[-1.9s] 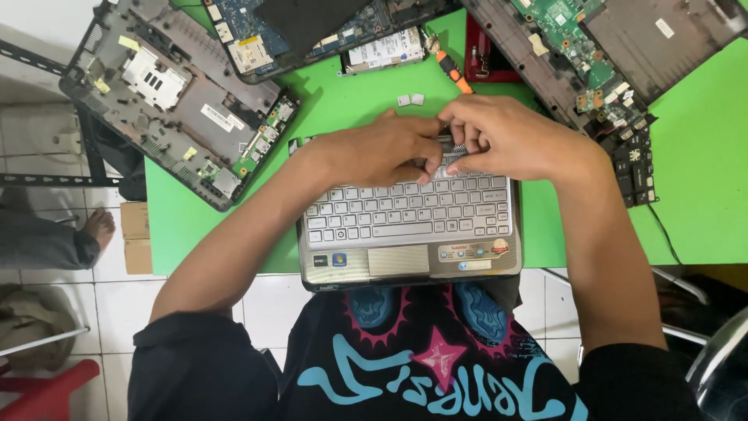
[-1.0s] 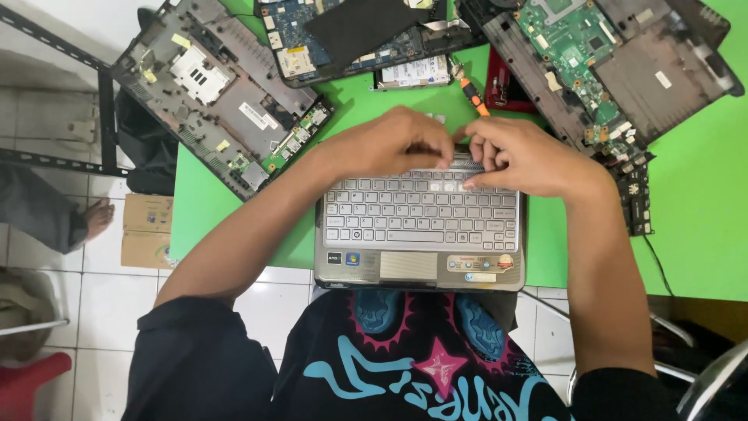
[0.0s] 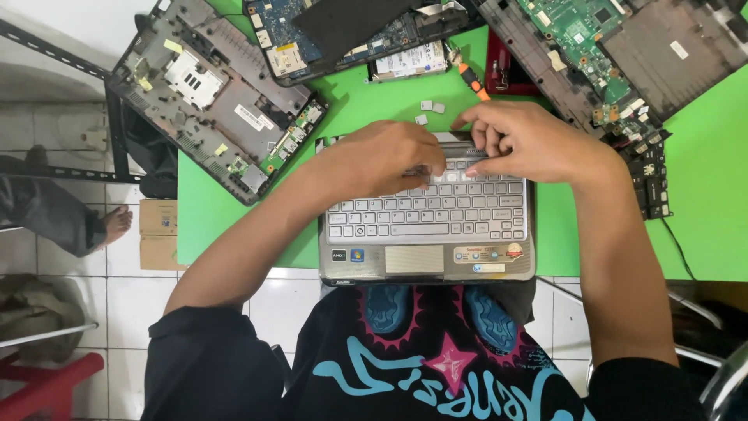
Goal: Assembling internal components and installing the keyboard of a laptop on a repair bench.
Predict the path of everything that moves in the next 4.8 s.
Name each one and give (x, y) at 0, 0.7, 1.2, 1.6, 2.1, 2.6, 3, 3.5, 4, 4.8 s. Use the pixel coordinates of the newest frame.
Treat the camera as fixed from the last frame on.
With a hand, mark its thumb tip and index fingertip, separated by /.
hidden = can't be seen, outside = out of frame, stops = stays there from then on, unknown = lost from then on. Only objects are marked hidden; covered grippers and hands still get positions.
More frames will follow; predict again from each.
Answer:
left hand: (420, 187)/(428, 176) (428, 180)/(442, 165) (426, 183)/(443, 165) (435, 184)/(445, 171) (434, 180)/(436, 175) (436, 183)/(441, 179) (421, 179)/(419, 173) (432, 178)/(422, 170) (436, 177)/(417, 174) (429, 132)/(425, 121)

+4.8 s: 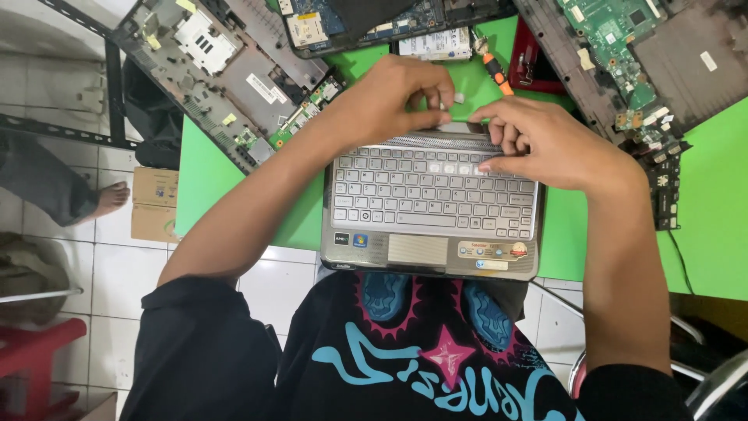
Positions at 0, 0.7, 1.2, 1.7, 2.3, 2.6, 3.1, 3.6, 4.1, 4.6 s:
left hand: (450, 121)/(447, 110) (429, 134)/(418, 130) (459, 175)/(458, 125) (441, 169)/(465, 127) (437, 173)/(466, 124) (434, 157)/(465, 126) (442, 167)/(466, 126) stops

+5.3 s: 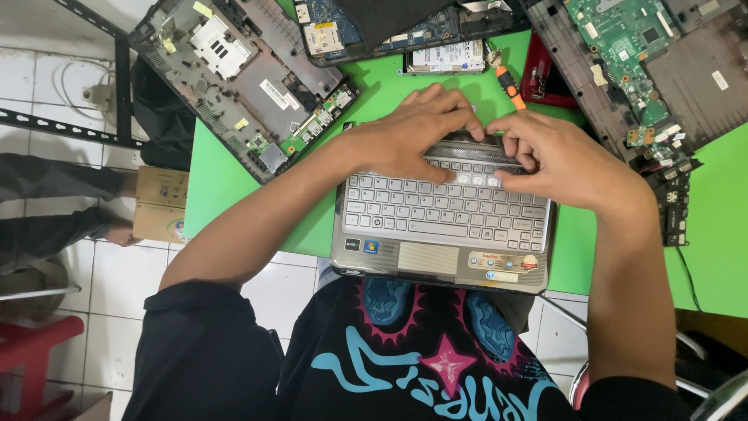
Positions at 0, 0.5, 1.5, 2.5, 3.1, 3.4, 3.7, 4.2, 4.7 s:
left hand: (454, 180)/(479, 141) (449, 183)/(477, 142) (448, 174)/(475, 148) (465, 178)/(474, 160) (471, 176)/(467, 161) (472, 170)/(466, 164) (473, 169)/(463, 167) (462, 118)/(459, 111) (456, 110)/(460, 104)

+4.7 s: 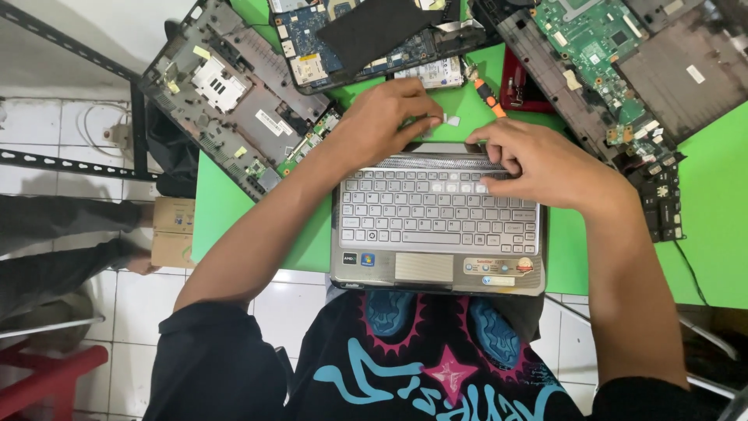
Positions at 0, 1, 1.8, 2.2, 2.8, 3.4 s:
left hand: (437, 123)/(441, 117) (436, 176)/(462, 172) (451, 174)/(452, 176) (442, 179)/(459, 173) (442, 138)/(450, 125) (432, 179)/(447, 173)

